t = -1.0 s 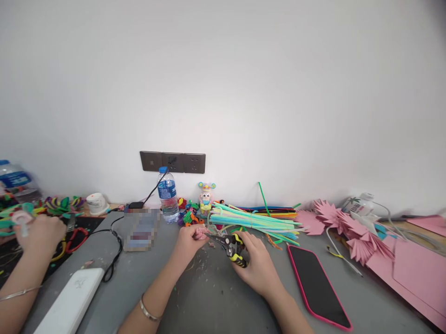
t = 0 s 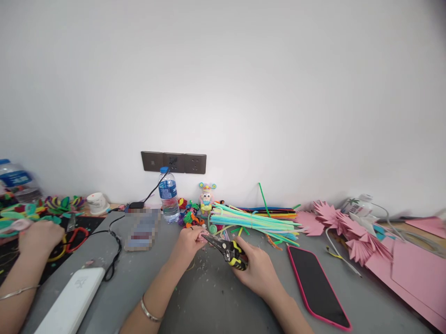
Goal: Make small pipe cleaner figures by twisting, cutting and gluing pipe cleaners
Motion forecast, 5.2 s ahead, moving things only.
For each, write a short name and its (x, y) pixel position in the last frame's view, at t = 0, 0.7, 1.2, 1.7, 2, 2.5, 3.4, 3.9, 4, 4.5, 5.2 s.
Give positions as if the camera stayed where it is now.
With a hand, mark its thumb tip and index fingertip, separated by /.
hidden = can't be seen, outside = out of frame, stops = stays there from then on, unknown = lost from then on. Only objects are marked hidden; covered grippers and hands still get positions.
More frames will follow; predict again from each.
black and yellow snips: (230, 250) (229, 250) (228, 249) (227, 249) (227, 250) (240, 260) (242, 258) (242, 255) (242, 255) (263, 240) (243, 254)
pink pipe cleaner bundle with teal end: (202, 237) (202, 239) (204, 239) (203, 238) (201, 234) (212, 246) (213, 247) (215, 247) (215, 247) (217, 248) (213, 244)
left hand: (203, 238)/(207, 243) (203, 240)/(204, 246) (204, 241)/(208, 241) (204, 240)/(200, 246) (201, 239)/(201, 244) (214, 250)/(216, 252) (226, 252)/(208, 255) (221, 252)/(208, 255) (223, 254)/(210, 256) (226, 250)/(230, 259) (218, 248)/(222, 252)
right hand: (238, 263)/(231, 248) (237, 263)/(229, 244) (238, 260)/(230, 242) (236, 264)/(229, 245) (236, 263)/(230, 249) (249, 275)/(245, 263) (251, 268)/(252, 276) (252, 272)/(249, 271) (253, 272)/(251, 269) (259, 253)/(257, 233) (248, 264)/(245, 247)

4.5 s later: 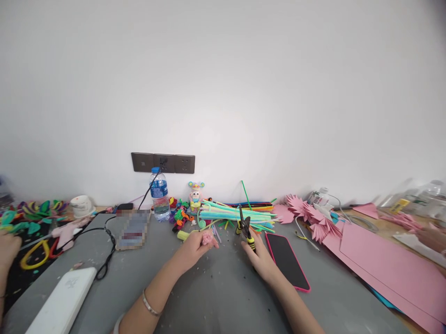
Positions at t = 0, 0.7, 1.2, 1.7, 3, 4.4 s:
black and yellow snips: (246, 230) (229, 243) (231, 246) (235, 239) (234, 234) (228, 248)
pink pipe cleaner bundle with teal end: (207, 238) (203, 236) (204, 239) (204, 236) (202, 227) (204, 243)
left hand: (215, 240)/(218, 248) (207, 239)/(211, 242) (206, 240)/(210, 247) (208, 237)/(208, 243) (205, 231)/(207, 228) (206, 249)/(212, 249)
right hand: (243, 241)/(241, 224) (234, 251)/(231, 236) (236, 252)/(234, 246) (239, 248)/(236, 233) (237, 242)/(239, 230) (236, 254)/(231, 243)

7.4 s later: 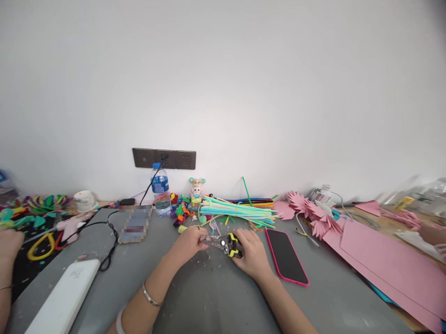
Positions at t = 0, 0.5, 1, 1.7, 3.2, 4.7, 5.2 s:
black and yellow snips: (229, 245) (228, 242) (229, 242) (227, 244) (232, 234) (237, 227) (240, 225)
pink pipe cleaner bundle with teal end: (203, 239) (202, 238) (202, 241) (204, 240) (194, 222) (212, 282) (213, 280)
left hand: (206, 243)/(203, 249) (202, 243)/(200, 244) (207, 239)/(205, 244) (205, 246)/(203, 248) (207, 220)/(204, 225) (221, 256)/(218, 248) (216, 297)/(224, 285)
right hand: (235, 249)/(232, 241) (234, 249)/(230, 234) (235, 249)/(229, 234) (235, 251)/(228, 236) (239, 241)/(235, 226) (240, 235)/(242, 222) (241, 232)/(244, 221)

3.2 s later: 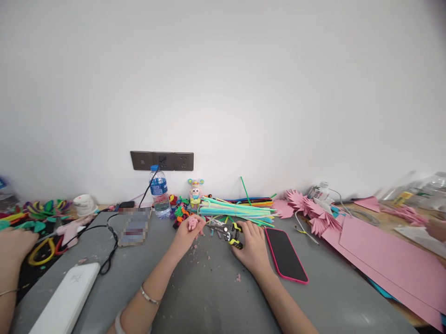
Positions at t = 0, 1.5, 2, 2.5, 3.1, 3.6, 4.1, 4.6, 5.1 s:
black and yellow snips: (231, 234) (236, 227) (239, 225) (238, 225) (238, 227) (237, 228) (238, 237) (241, 231) hidden
pink pipe cleaner bundle with teal end: (192, 223) (211, 282) (212, 280) (210, 240) (210, 244) (204, 229) (199, 224) stops
left hand: (206, 221)/(203, 226) (219, 256)/(217, 248) (216, 297)/(223, 285) (213, 246)/(214, 236) (216, 254)/(216, 249) (211, 228)/(208, 233) (206, 223)/(203, 231) (204, 224)/(204, 226) (201, 229)/(203, 222)
right hand: (238, 240)/(234, 226) (239, 235)/(241, 222) (240, 232)/(243, 221) (239, 233)/(241, 222) (238, 233)/(240, 222) (237, 234)/(239, 223) (240, 245)/(240, 231) (239, 238)/(245, 229) unknown

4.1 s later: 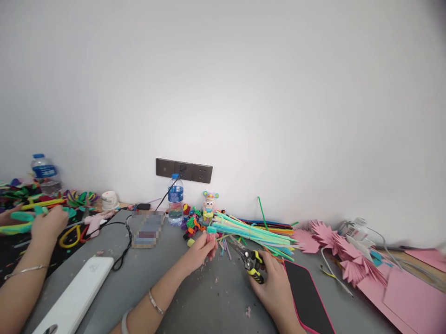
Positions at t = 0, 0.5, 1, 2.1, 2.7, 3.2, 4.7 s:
black and yellow snips: (251, 262) (254, 256) hidden (263, 268) stops
pink pipe cleaner bundle with teal end: (211, 238) (210, 237) (209, 236) (218, 247) (217, 242) (221, 244) (197, 233)
pale yellow pipe cleaner roll: (190, 242) (190, 242) (190, 242) (190, 242) (190, 242) (190, 242) (222, 226)
left hand: (218, 239)/(215, 246) (217, 239)/(215, 242) (212, 244)/(215, 237) (221, 251)/(218, 253) (219, 238)/(220, 245) (223, 242)/(226, 248) (201, 224)/(202, 219)

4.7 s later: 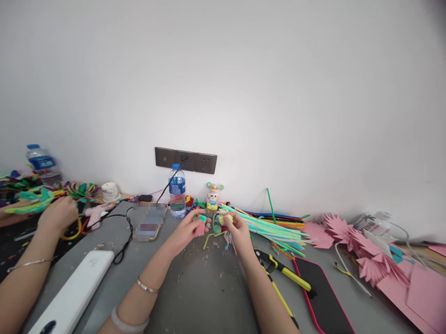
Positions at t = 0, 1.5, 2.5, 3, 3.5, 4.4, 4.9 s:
pink pipe cleaner bundle with teal end: (200, 226) (215, 245) (215, 248) (216, 245) (195, 222) (205, 247) (204, 245)
pale yellow pipe cleaner roll: (226, 219) (220, 231) (219, 233) (225, 230) (230, 217) (214, 230) (210, 223)
short yellow-green pipe cleaner strand: (210, 236) (210, 236) (210, 236) (210, 236) (210, 236) (223, 231) (216, 233)
left hand: (204, 218)/(205, 212) (221, 249)/(220, 237) (220, 244)/(220, 238) (221, 246)/(221, 239) (203, 220)/(202, 216) (219, 235)/(217, 229) (214, 227)/(212, 224)
right hand: (224, 215)/(223, 219) (213, 232)/(215, 238) (212, 230)/(214, 238) (224, 218)/(224, 231) (228, 216)/(226, 220) (223, 218)/(222, 228) (223, 224)/(217, 225)

